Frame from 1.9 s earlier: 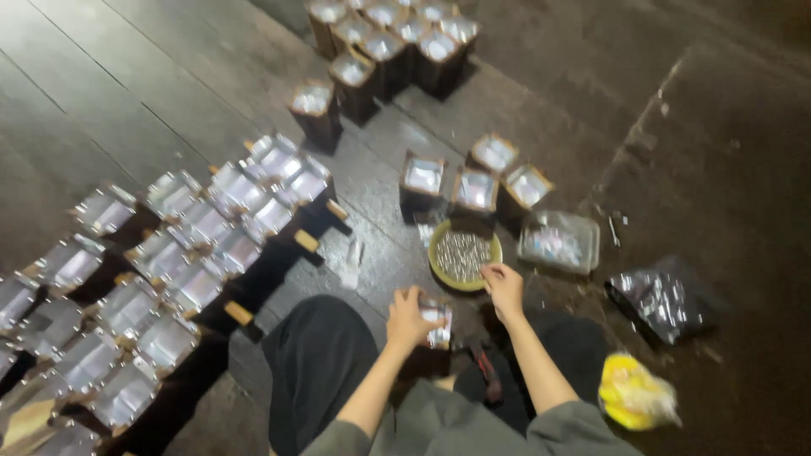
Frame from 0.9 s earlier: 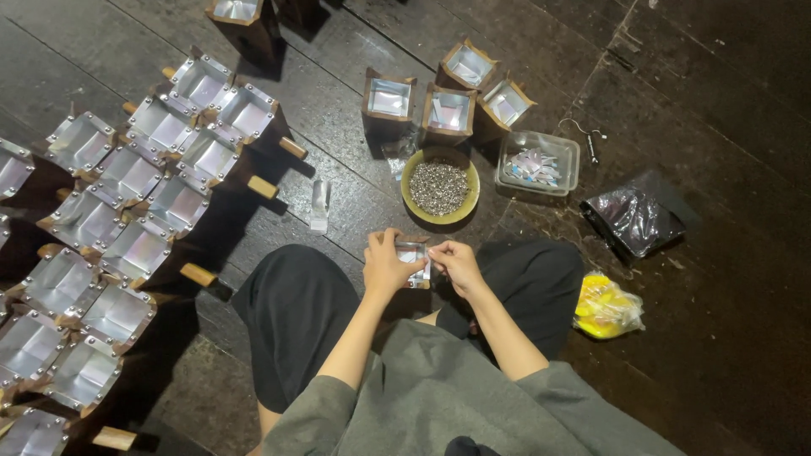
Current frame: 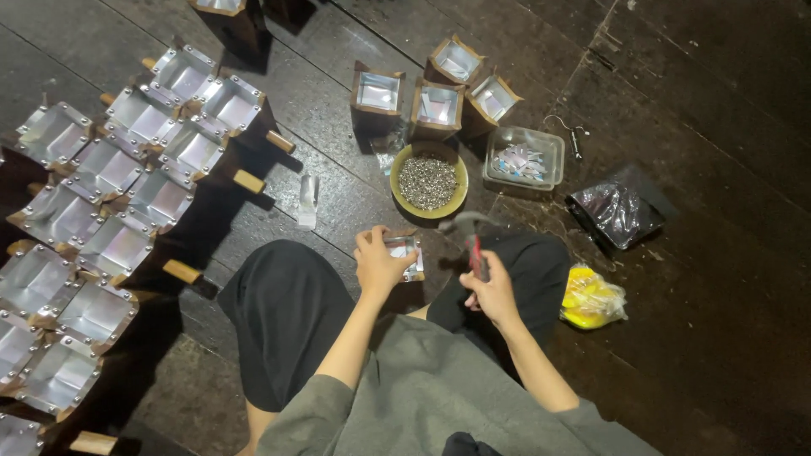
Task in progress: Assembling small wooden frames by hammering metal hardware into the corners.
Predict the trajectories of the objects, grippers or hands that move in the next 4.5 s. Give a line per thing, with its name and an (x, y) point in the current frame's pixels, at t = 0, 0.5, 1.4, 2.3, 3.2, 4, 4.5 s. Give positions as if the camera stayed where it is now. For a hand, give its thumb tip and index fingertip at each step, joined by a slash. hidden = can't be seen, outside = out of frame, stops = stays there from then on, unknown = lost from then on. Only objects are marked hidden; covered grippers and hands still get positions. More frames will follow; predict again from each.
red-handled claw hammer: (474, 247) (458, 258) (456, 291) (443, 278) (472, 253) (391, 279) (473, 273)
left hand: (417, 254)/(387, 234) (416, 256)/(387, 234) (394, 249)/(399, 231) (372, 257)/(378, 257) (361, 255)/(369, 254) (363, 260)/(374, 258) (359, 263)/(360, 246)
right hand: (464, 279)/(473, 259) (457, 284)/(462, 256) (455, 295)/(455, 291) (437, 283)/(452, 272) (477, 284)/(481, 255) (411, 301)/(411, 284) (466, 287)/(471, 280)

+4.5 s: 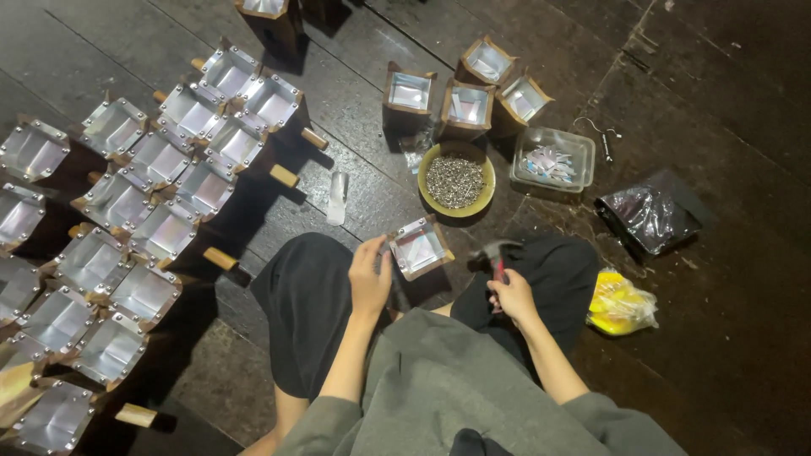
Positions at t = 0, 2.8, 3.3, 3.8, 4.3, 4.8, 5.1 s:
left hand: (386, 253)/(387, 237) outside (302, 448)/outside (391, 273)/(390, 237) (392, 253)/(393, 245) (380, 242)/(390, 244) (355, 230)/(356, 243)

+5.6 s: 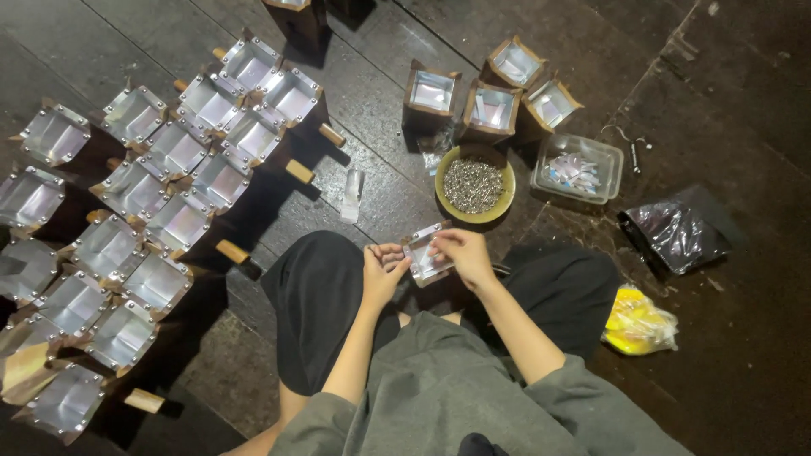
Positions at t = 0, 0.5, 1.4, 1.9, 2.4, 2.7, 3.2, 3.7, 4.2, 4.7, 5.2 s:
red-handled claw hammer: (499, 271) (499, 271) (485, 288) (519, 255) (439, 272) (450, 274) (510, 283) (493, 289) (495, 307) (498, 328) (498, 328)
wooden frame with metal liner: (428, 255) (437, 250) (434, 253) (437, 255) (438, 253) (438, 246) (445, 246) (445, 246) (438, 244) stops
left hand: (410, 259)/(381, 254) (417, 256)/(388, 251) (445, 285)/(398, 254) (442, 285)/(402, 246) (442, 282)/(401, 248) (443, 282)/(402, 253) (438, 266)/(419, 253) (437, 242)/(436, 237) (445, 268)/(429, 260) (438, 285)/(423, 277) (438, 278)/(424, 285)
right hand: (435, 241)/(434, 234) (417, 247)/(416, 245) (480, 301)/(491, 298) (507, 283)/(522, 255) (445, 296)/(446, 272) (457, 303)/(456, 277) (499, 307)/(507, 287) (492, 295)/(510, 280) (455, 267)/(451, 260) (453, 269)/(454, 265) (449, 273)/(455, 265)

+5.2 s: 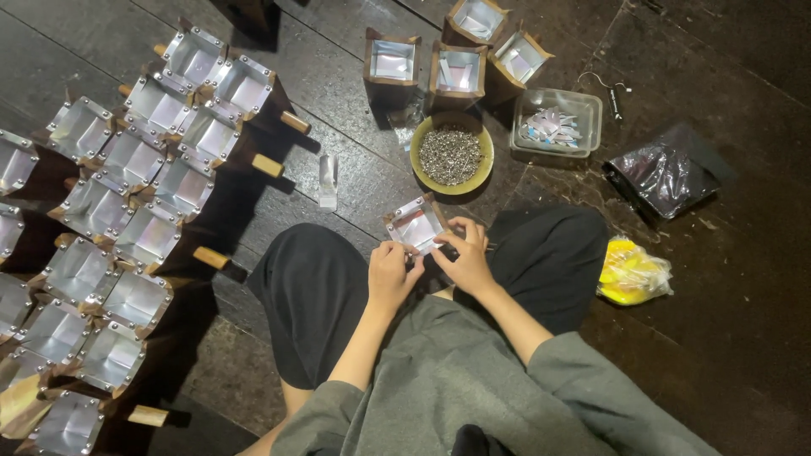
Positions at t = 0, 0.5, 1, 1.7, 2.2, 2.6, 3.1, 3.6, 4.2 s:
red-handled claw hammer: (485, 301) (485, 301) (485, 301) (485, 301) (483, 246) (480, 243) (476, 241) (480, 264) (499, 232)
small metal strip: (427, 246) (428, 240) (433, 220) (431, 218) hidden hidden hidden hidden (430, 222)
left hand: (420, 258)/(406, 266) (430, 256)/(413, 258) (429, 213)/(433, 211) (437, 214)/(435, 210) (440, 218)/(441, 214) (437, 221)/(441, 218) (434, 221)/(437, 217) (434, 215)/(426, 182) (430, 215)/(413, 190)
right hand: (432, 251)/(436, 243) (431, 234)/(449, 222) (428, 226)/(442, 204) (434, 229)/(444, 209) (482, 267)/(487, 256) (479, 264)/(479, 238) (478, 258)/(481, 230) (468, 266)/(479, 259) (435, 194)/(434, 190)

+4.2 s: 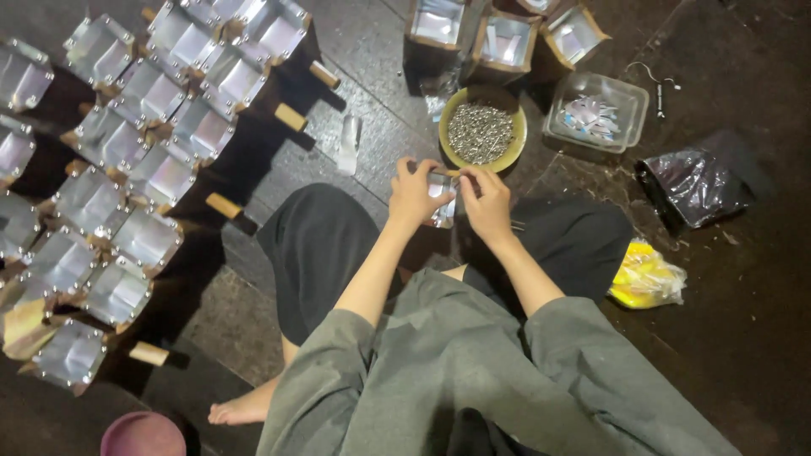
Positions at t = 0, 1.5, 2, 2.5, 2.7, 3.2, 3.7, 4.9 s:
red-handled claw hammer: (517, 228) (517, 228) (517, 228) (501, 240) (500, 230) (484, 219) (490, 219) hidden
left hand: (450, 198)/(435, 169) (456, 193)/(436, 167) (457, 193)/(437, 168) (457, 193)/(436, 168) (455, 197)/(434, 169) (453, 198)/(432, 170) (451, 202)/(431, 167) (481, 234)/(491, 218)
right hand: (461, 177)/(460, 172) (464, 186)/(465, 182) (458, 182)/(461, 184) (493, 250)/(504, 245) (495, 236)/(499, 228) (481, 241)/(486, 208) (485, 245)/(490, 220) (493, 211)/(484, 202)

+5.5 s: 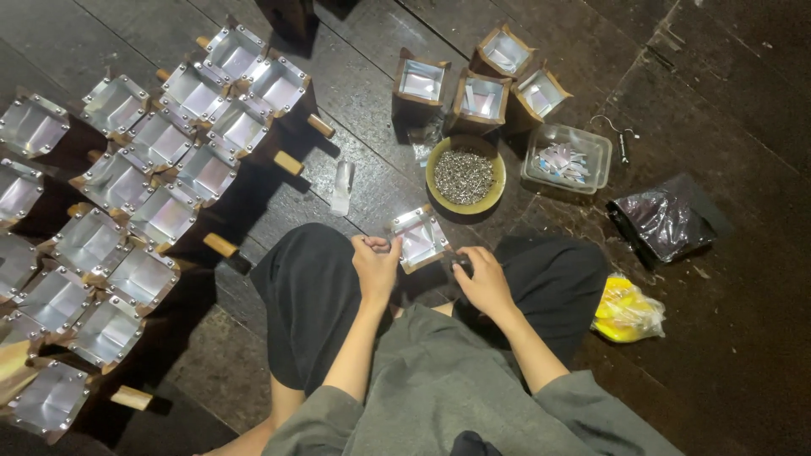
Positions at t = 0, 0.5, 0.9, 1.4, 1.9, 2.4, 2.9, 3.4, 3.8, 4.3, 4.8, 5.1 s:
red-handled claw hammer: (461, 266) (480, 278) (482, 282) (488, 275) (485, 241) (412, 266) (459, 258) (487, 288) (478, 279) stops
left hand: (397, 240)/(371, 242) (395, 239)/(376, 245) (378, 234)/(385, 232) (389, 232)/(389, 231) (393, 234)/(398, 232) (391, 234)/(397, 237) (392, 236)/(399, 232) (404, 239)/(397, 222) (395, 236)/(395, 229) (395, 236)/(397, 233) (356, 229)/(365, 233) (360, 229)/(370, 234)
right hand: (456, 269)/(458, 255) (479, 279)/(483, 271) (472, 296)/(488, 291) (482, 281)/(485, 276) (477, 270)/(486, 240) (435, 286)/(427, 254) (468, 282)/(469, 251) (481, 293)/(484, 295) (471, 198)/(474, 192) (474, 188)/(477, 189) (414, 219)/(412, 212) (396, 231)/(394, 230)

